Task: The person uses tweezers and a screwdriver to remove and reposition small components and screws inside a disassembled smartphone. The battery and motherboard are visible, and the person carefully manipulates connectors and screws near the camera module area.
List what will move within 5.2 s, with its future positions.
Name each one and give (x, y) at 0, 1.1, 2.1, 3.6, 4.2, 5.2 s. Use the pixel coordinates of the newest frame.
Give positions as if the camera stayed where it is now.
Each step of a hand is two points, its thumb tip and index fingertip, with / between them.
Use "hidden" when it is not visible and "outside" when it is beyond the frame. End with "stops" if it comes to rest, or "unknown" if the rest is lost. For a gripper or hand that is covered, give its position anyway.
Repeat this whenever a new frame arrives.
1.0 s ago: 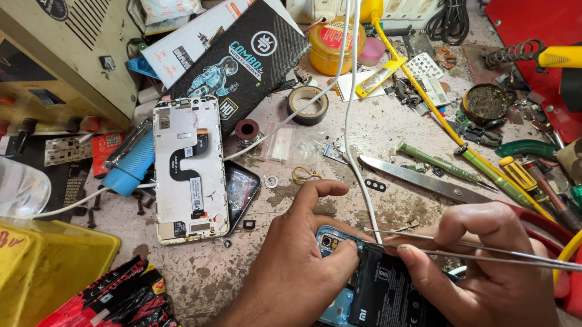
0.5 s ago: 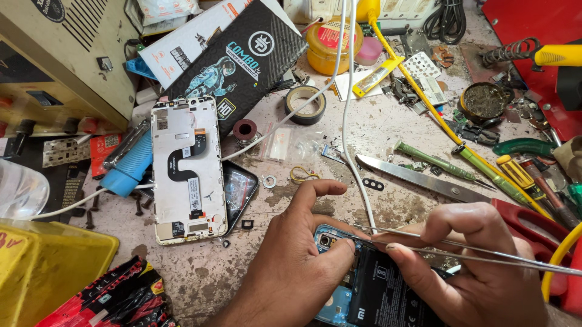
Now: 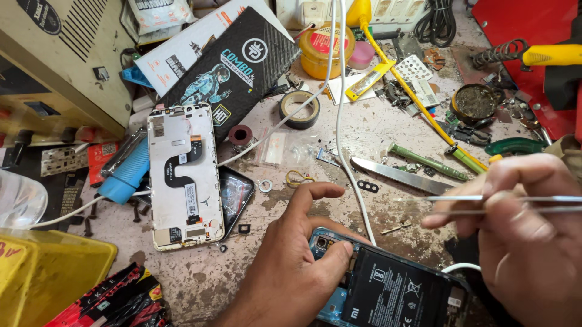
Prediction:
metal tweezers: (509, 203) (416, 246) (400, 241) (400, 230) (402, 234) (406, 225)
left hand: (346, 250)/(340, 199) (343, 247)/(344, 195) (345, 254)/(336, 190) (342, 254)/(345, 245) (337, 263)/(352, 253) (351, 244)/(342, 196)
right hand: (497, 204)/(490, 211) (410, 269)/(387, 245) (405, 267)/(377, 234) (400, 266)/(385, 230) (402, 272)/(391, 229) (405, 257)/(388, 241)

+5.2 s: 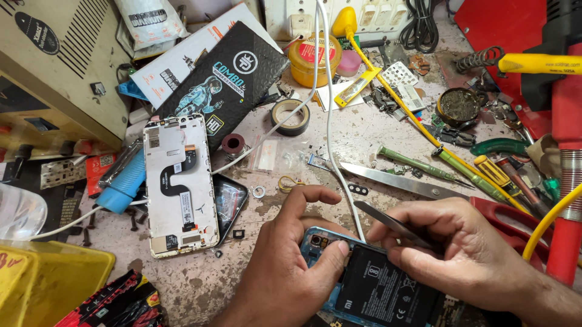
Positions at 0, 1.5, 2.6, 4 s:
metal tweezers: (398, 226) (403, 234) (402, 243) (396, 243)
left hand: (344, 247)/(334, 200) (340, 250)/(333, 195) (340, 258)/(333, 199) (336, 255)/(327, 191)
right hand: (398, 258)/(382, 242) (401, 264)/(385, 251) (397, 272)/(382, 262) (397, 267)/(374, 260)

